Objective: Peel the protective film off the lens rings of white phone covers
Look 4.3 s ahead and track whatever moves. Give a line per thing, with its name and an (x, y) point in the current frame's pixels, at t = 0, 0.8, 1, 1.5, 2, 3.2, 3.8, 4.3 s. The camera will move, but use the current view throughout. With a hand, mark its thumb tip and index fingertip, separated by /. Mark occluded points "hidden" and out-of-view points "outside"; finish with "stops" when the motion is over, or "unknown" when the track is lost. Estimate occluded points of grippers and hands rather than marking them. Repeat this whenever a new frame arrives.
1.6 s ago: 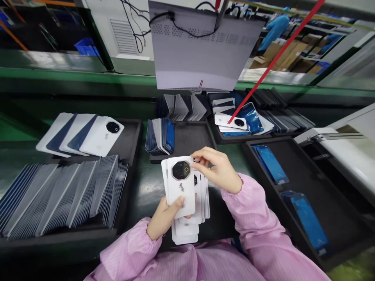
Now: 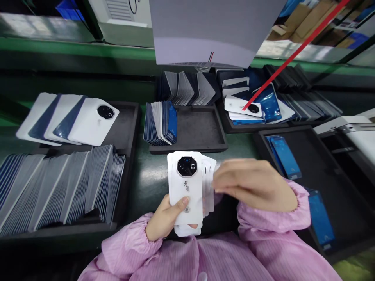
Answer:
white phone cover: (187, 188) (189, 188) (189, 188) (208, 168) (196, 191) hidden hidden hidden
white phone cover: (169, 183) (171, 183) (172, 183) (169, 179) (173, 179) (188, 188) (181, 186) (182, 185)
clear lens film: hidden hidden hidden (164, 161) (170, 163) (193, 177) (208, 263) (202, 255)
left hand: (190, 198)/(200, 195) (191, 198)/(201, 197) (191, 198)/(201, 196) (171, 184)/(183, 183) (178, 187)/(190, 184) (191, 196)/(194, 203) (184, 190)/(198, 194) (183, 190)/(198, 194)
right hand: (222, 183)/(212, 192) (199, 159)/(197, 162) (195, 159)/(192, 163) (216, 150)/(215, 145) (191, 158)/(191, 156) (200, 173)/(203, 179) (217, 252)/(217, 260) (212, 239)/(211, 249)

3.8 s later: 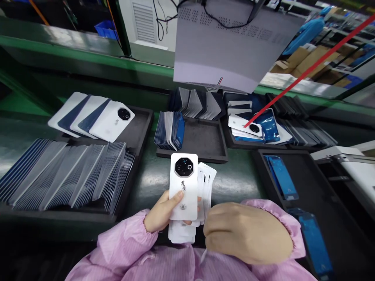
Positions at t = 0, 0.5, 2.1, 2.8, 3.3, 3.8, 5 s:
white phone cover: (183, 187) (184, 187) (195, 205) (194, 205) (199, 203) (193, 208) hidden
stack of white phone covers: (196, 209) (196, 209) (196, 209) (198, 211) (203, 211) (198, 214) (197, 193)
clear lens film: (204, 254) (199, 248) hidden hidden hidden hidden hidden
left hand: (186, 191)/(197, 198) (185, 191)/(197, 198) (185, 214)/(184, 193) (186, 207)/(179, 187) (196, 203)/(198, 189) (192, 207)/(193, 195) (201, 199)/(187, 168)
right hand: (213, 244)/(211, 255) (209, 234)/(207, 244) (199, 183)/(195, 179) (196, 196)/(211, 176) (196, 192)/(200, 182) (188, 195)/(197, 183) (202, 199)/(199, 187)

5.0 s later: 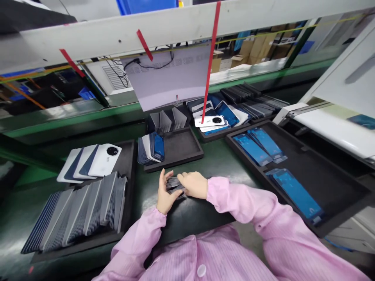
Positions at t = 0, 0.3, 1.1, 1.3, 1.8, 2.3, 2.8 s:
stack of white phone covers: (177, 186) (196, 188) (199, 190) (198, 190) (195, 184) (194, 182) (194, 179)
thin phone cover: hidden hidden (217, 183) (246, 189) hidden hidden hidden
left hand: (180, 188)/(165, 170) (178, 184)/(173, 175) (179, 182)/(181, 182) (179, 181)/(181, 182) (175, 185)/(180, 180) (176, 187)/(176, 173) (192, 193)/(177, 170)
right hand: (187, 190)/(181, 181) (206, 188)/(208, 176) (237, 182)/(234, 181) (252, 190)/(251, 188) (206, 187)/(217, 171) (205, 183)/(208, 178) (205, 181)/(208, 176)

